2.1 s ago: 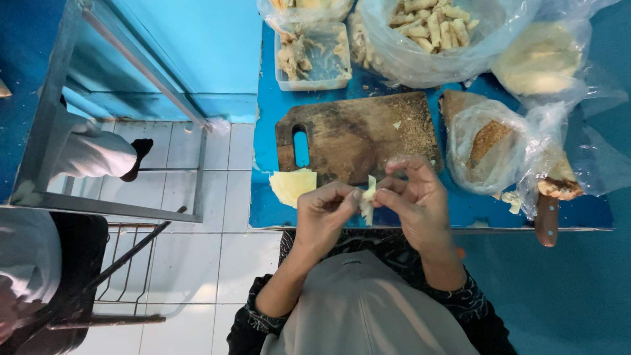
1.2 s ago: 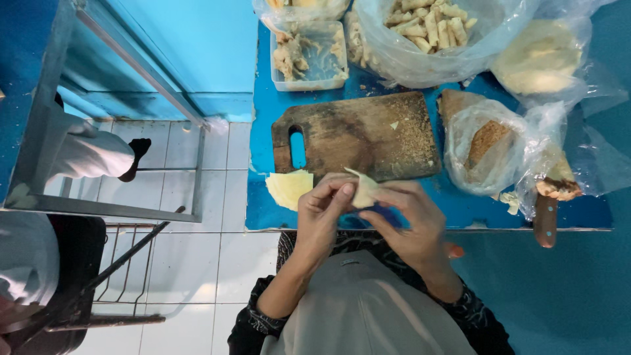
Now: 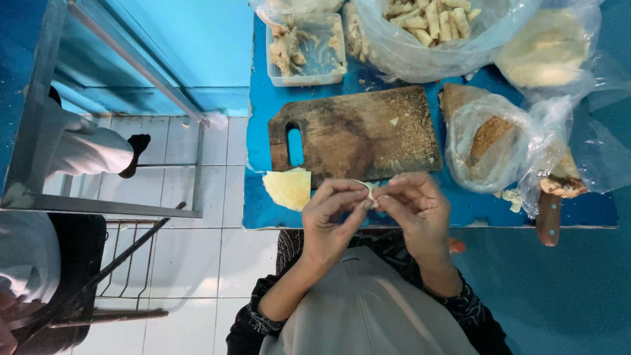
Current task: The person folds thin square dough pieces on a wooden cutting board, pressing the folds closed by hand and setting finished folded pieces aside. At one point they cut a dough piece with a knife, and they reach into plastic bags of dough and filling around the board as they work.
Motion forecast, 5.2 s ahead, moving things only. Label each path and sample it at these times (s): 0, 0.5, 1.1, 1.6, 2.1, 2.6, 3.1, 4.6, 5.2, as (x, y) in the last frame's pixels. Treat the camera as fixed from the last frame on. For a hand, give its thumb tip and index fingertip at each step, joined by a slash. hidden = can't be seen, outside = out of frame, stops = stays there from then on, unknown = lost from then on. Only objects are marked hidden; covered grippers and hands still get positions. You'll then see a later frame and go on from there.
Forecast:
thin translucent dough wrapper: (371, 192) (367, 191) (372, 197) (372, 185) (372, 187) (370, 183) (376, 185) (324, 158) (324, 146)
pale yellow dough wrapper: (369, 190) (364, 189) (370, 199) (371, 187) (370, 188) (368, 182) (367, 188) (292, 186) (312, 182)
left hand: (366, 203)/(367, 191) (362, 197)/(359, 188) (362, 197)/(363, 193) (364, 199)/(364, 190) (370, 204)/(369, 189) (371, 199)/(368, 191) (356, 197)/(356, 196) (267, 179)/(267, 189) (289, 180)/(291, 187)
right hand: (383, 199)/(394, 184) (377, 201)/(395, 175) (383, 201)/(405, 171) (371, 199)/(379, 187) (380, 195)/(382, 186) (381, 198)/(381, 191) (379, 193)/(384, 185) (330, 139)/(330, 115) (340, 147)/(335, 122)

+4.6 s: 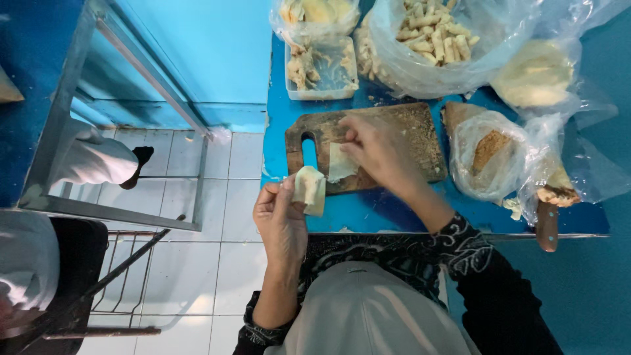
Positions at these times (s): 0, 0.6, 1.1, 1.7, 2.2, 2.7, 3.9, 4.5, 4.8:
thin translucent dough wrapper: (341, 163) (346, 148) stops
pale yellow dough wrapper: (310, 189) (329, 185) (342, 170) (352, 164) (353, 164) stops
pale yellow dough wrapper: hidden hidden hidden hidden hidden hidden (378, 143) (350, 158) (351, 155)
stack of yellow dough wrappers: (294, 192) (294, 192) (294, 192) (294, 192) (294, 192) (300, 193) (303, 203) (286, 199) (286, 199)
left hand: (286, 183)/(285, 192) (306, 184)/(308, 191) (333, 167)/(313, 160) (341, 165)/(338, 157) (332, 161)/(330, 154) (273, 178)/(267, 167) (286, 198)/(280, 181) (367, 190)/(352, 167) (369, 188)/(353, 169)
right hand: (344, 148)/(344, 125) (356, 153)/(350, 131) (357, 169)/(359, 143) (357, 149)/(359, 125) (360, 152)/(366, 124) (309, 220)/(305, 186) (376, 160)/(384, 146) (373, 147)/(366, 117) (340, 80)/(312, 66)

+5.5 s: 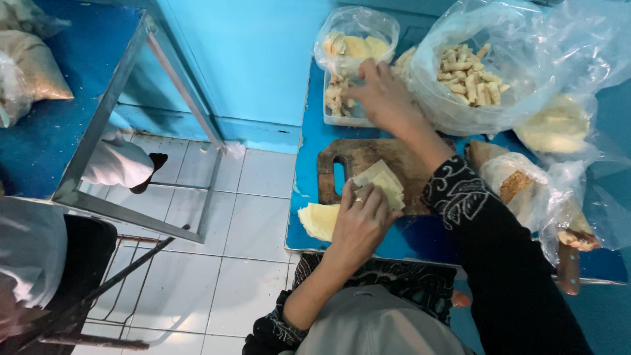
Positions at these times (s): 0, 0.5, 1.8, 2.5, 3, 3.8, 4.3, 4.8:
left hand: (398, 214)/(381, 196) (398, 219)/(381, 195) (396, 217)/(378, 205) (381, 209)/(373, 210) (361, 203)/(352, 197) (363, 203)/(359, 201) (379, 203)/(373, 204) (378, 201)/(378, 193)
right hand: (369, 97)/(341, 94) (407, 149)/(383, 152) (427, 213)/(404, 190) (495, 213)/(504, 192) (511, 192)/(538, 182) (409, 205)/(421, 195) (398, 205)/(405, 199) (396, 202)/(401, 193)

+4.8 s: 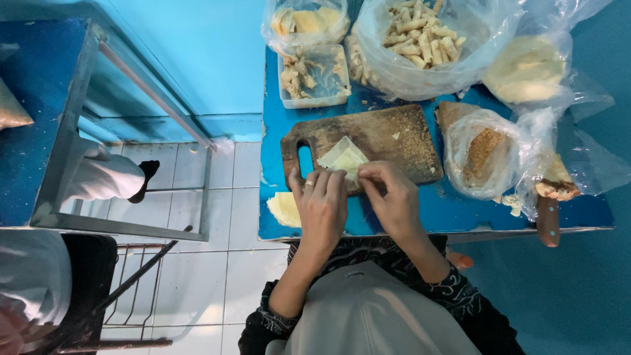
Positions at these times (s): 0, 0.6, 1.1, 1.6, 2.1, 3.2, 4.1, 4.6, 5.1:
pale yellow dough wrapper: (345, 161) (348, 160) (345, 158) (346, 158) (348, 156) (348, 148) stops
left hand: (342, 181)/(341, 173) (342, 180)/(342, 176) (341, 176)/(334, 168) (338, 173)/(337, 168) (341, 165)/(335, 162) (337, 161)/(334, 154) (338, 165)/(344, 140) (338, 175)/(343, 147) (340, 175)/(336, 143)
right hand: (361, 179)/(364, 170) (358, 196)/(359, 177) (353, 173)/(360, 162) (357, 176)/(363, 167) (357, 172)/(363, 167) (352, 168)/(359, 162) (351, 156)/(357, 148) (356, 160)/(358, 154) (353, 164)/(360, 153)

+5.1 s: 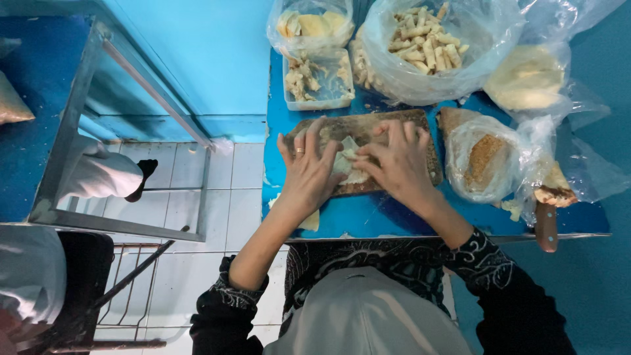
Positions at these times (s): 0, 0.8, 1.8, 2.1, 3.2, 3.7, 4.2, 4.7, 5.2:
pale yellow dough wrapper: (350, 152) (383, 186) (375, 170) (375, 171) (375, 170) (377, 170) (388, 178) (389, 175) (387, 171)
knife with wooden handle: (546, 219) (546, 219) (546, 219) (546, 219) (600, 224) outside (437, 216) (427, 225) (420, 216)
folded dough scrap with browned end: (554, 185) (554, 185) (555, 169) (577, 162) (572, 194) stops
left hand: (342, 177)/(339, 146) (379, 207)/(375, 179) (376, 180)/(371, 164) (374, 182)/(370, 166) (374, 178)/(370, 170) (375, 178)/(369, 170) (386, 183)/(382, 177) (390, 181)/(386, 174) (388, 185)/(386, 173)
right hand: (356, 167)/(363, 156) (389, 196)/(390, 190) (554, 191)/(564, 178) (588, 164)/(592, 152) (582, 235)/(624, 216) outside (452, 241)/(458, 213) (441, 245)/(446, 218) (429, 238)/(433, 209)

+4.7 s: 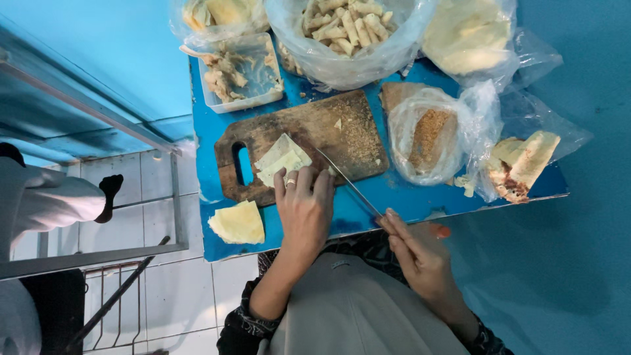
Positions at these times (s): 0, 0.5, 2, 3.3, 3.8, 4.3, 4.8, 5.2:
knife with wooden handle: (379, 216) (369, 209) (500, 164) (479, 182) stops
wooden cutting board: (302, 148) (302, 148) (302, 148) (295, 155) stops
left hand: (331, 178)/(325, 171) (330, 182)/(325, 170) outside (266, 178)/(255, 177) stops
right hand: (392, 237)/(393, 209) (377, 234)/(375, 203) (485, 181)/(535, 152) (351, 160)/(346, 126) (285, 175)/(279, 144) (328, 168)/(322, 142) (341, 183)/(341, 137) (338, 176)/(340, 150)

